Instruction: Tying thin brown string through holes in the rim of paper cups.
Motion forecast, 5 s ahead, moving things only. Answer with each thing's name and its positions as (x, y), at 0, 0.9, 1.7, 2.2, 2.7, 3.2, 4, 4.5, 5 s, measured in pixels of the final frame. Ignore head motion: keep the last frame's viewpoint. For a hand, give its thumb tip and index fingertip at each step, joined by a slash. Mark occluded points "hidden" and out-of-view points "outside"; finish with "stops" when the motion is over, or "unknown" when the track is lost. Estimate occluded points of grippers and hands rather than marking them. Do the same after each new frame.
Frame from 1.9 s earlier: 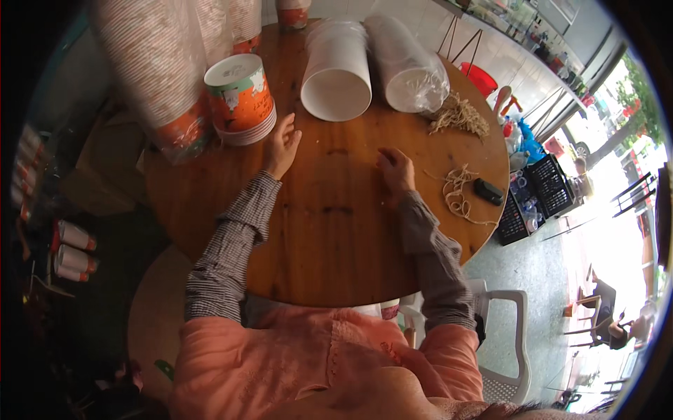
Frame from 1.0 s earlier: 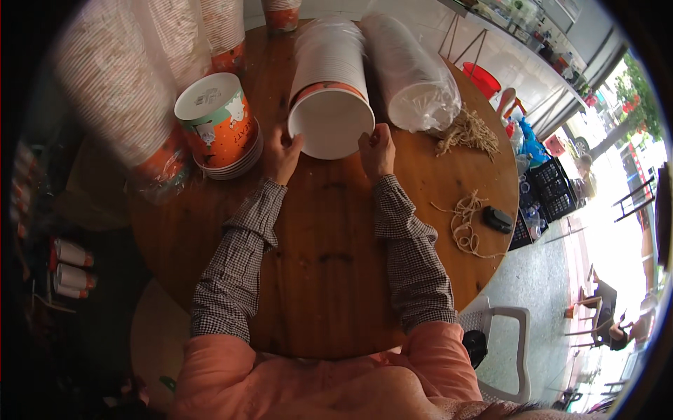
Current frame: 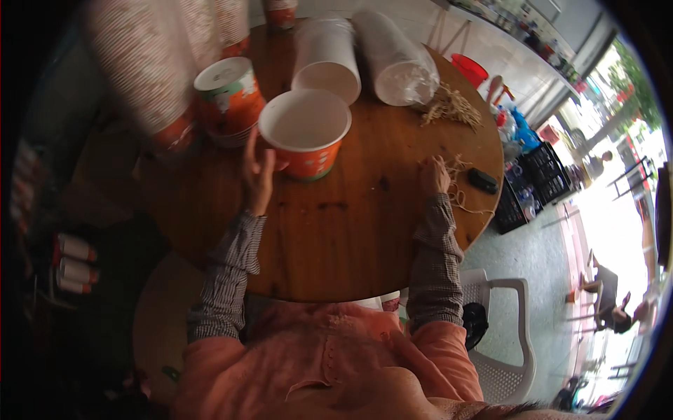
thin brown string: hidden (356, 178) (359, 182) (357, 183) (356, 183) (354, 184) (356, 179) (344, 173) (332, 168)
loose tangle of brown string: (457, 184) (415, 188) (420, 190) stops
left hand: (267, 148)/(257, 127) (343, 179)/(342, 193) (341, 181)/(339, 182) (342, 176)/(341, 191) (342, 185)/(340, 185) (342, 185)/(337, 183) (346, 169)/(346, 160) (319, 138)/(314, 137) (309, 150)/(310, 146)
right hand: (423, 161)/(426, 163) (349, 189)/(348, 186) (354, 185)/(357, 181) (352, 187)/(353, 183) (350, 187)/(352, 183) (350, 186)/(354, 184) (353, 182)/(356, 179) (342, 189)/(344, 185) (329, 202)/(328, 194)

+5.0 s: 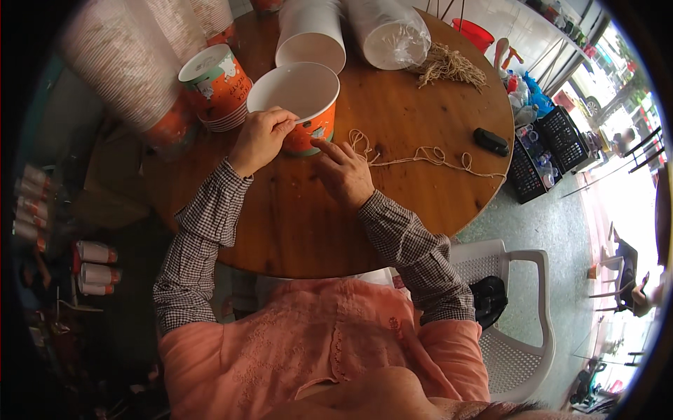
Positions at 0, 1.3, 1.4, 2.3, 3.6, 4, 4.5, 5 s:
orange paper cup with white inside: (297, 106) (296, 103) (298, 103) (286, 128) (289, 130) (285, 131) (285, 139) (307, 171)
thin brown string: (321, 136) (311, 129) (315, 134) (318, 163) (319, 168) (333, 166) (317, 179) (311, 202)
left hand: (294, 120)/(295, 117) (295, 120)/(295, 118) (297, 119)/(298, 117) (302, 158)/(311, 146) (302, 160)/(302, 154) (295, 151)/(292, 148) (286, 141)/(285, 143) (291, 177)/(301, 156)
right hand: (322, 173)/(319, 164) (307, 158)/(303, 148) (310, 165)/(308, 156) (319, 169)/(318, 165) (321, 178)/(324, 171) (453, 123)/(458, 111) (329, 185)/(332, 177) (333, 199)/(321, 190)

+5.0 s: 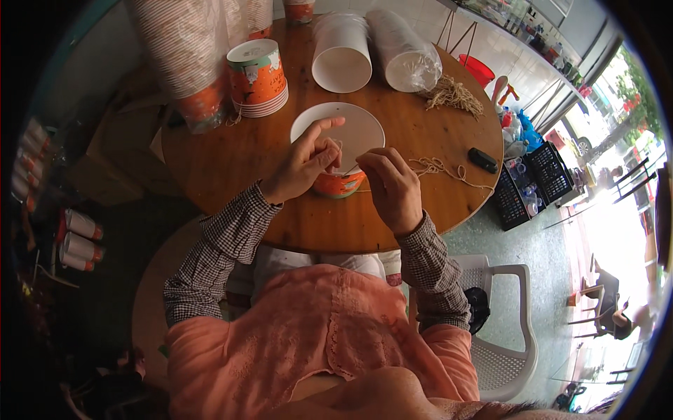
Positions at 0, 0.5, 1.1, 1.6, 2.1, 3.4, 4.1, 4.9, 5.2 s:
thin brown string: (351, 170) (356, 185) (356, 194) (354, 199) (354, 196) (362, 186) (362, 187) stops
left hand: (339, 147)/(345, 136) (352, 176)/(354, 174) (356, 172)/(358, 171) (355, 178)/(358, 171) (352, 167)/(353, 161) (352, 167)/(348, 158) (350, 168)/(350, 165) (353, 167)/(358, 169) (359, 172)/(363, 172)
right hand: (370, 170)/(364, 159) (366, 162)/(367, 151) (361, 194)/(361, 185) (374, 178)/(380, 174) (369, 175)/(374, 169) (363, 174)/(373, 167) (366, 175)/(379, 165) (365, 178)/(365, 172) (369, 177)/(371, 170)

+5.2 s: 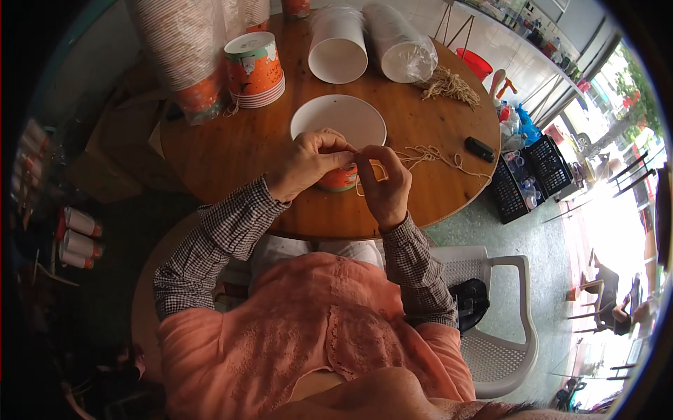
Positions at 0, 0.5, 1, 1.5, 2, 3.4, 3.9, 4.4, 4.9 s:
thin brown string: (359, 173) (358, 176) (352, 161) (362, 168) (362, 162) (328, 185) (300, 189) (324, 192) (324, 192)
left hand: (353, 154)/(357, 155) (350, 158)/(349, 152) (348, 140)/(343, 137) (352, 154)/(348, 140) (356, 153)/(356, 147) (316, 223)/(328, 225) (322, 236)/(319, 232) (310, 214)/(317, 223) (325, 222)/(322, 222)
right hand: (363, 160)/(365, 152) (364, 161)/(363, 152) (363, 165)/(363, 162) (373, 158)/(375, 154) (369, 165)/(368, 165) (369, 185)/(362, 179) (334, 235)/(328, 220) (343, 223)/(345, 224) (340, 224)/(342, 224)

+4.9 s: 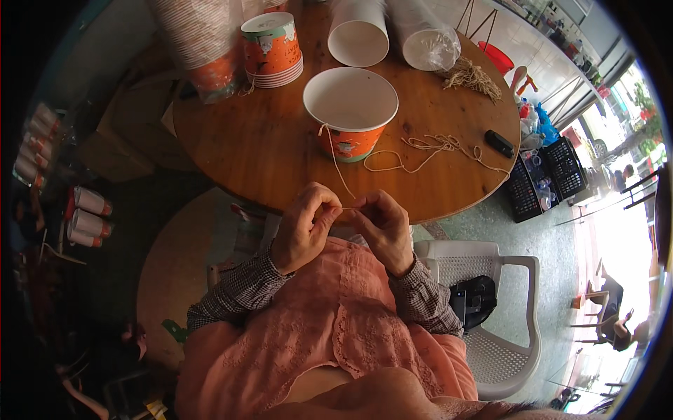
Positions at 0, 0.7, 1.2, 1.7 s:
orange paper cup with white inside: (351, 112) (351, 112) (364, 134) (342, 178)
thin brown string: (340, 174) (340, 166) (310, 109) (291, 125)
left hand: (339, 206)/(335, 206) (390, 206)/(401, 187) (318, 164)/(332, 161) (291, 196)/(315, 169)
right hand: (354, 208)/(356, 209) (441, 104)/(432, 110) (514, 91)/(509, 87) (393, 183)/(392, 178)

